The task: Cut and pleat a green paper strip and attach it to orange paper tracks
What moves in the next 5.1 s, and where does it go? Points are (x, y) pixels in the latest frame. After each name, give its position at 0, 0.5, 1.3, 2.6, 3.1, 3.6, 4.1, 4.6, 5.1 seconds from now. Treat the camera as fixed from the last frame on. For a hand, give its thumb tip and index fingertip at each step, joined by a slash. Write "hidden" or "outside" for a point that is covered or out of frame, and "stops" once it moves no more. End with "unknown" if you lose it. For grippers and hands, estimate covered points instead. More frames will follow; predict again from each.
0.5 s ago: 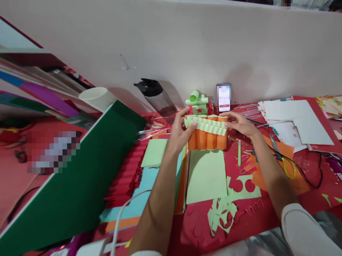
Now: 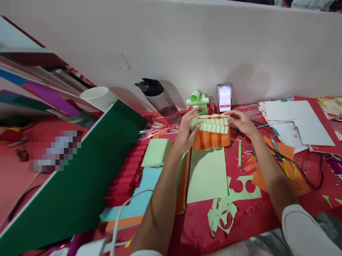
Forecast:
row of orange paper tubes: (212, 136) (213, 138) (214, 127) (210, 163) (212, 164) (211, 164) (206, 161) stops
pleated light green paper strip: (212, 127) (212, 127) (218, 143) (215, 145) (216, 146) (218, 147) (217, 148) stops
light green paper sheet: (207, 174) (207, 174) (207, 174) (207, 174) (207, 174) (197, 183) (193, 182) stops
left hand: (199, 126)/(199, 117) (202, 126)/(198, 117) (211, 132)/(203, 122) (214, 141)/(213, 134) (210, 147)/(208, 133) (210, 145)/(212, 137) (212, 140)/(212, 136) stops
right hand: (226, 118)/(223, 115) (222, 123)/(218, 117) (221, 131)/(219, 115) (215, 138)/(211, 135) (216, 140)/(211, 135) (217, 143)/(210, 134) (219, 140)/(211, 133) (219, 142)/(210, 132) (214, 142)/(207, 134)

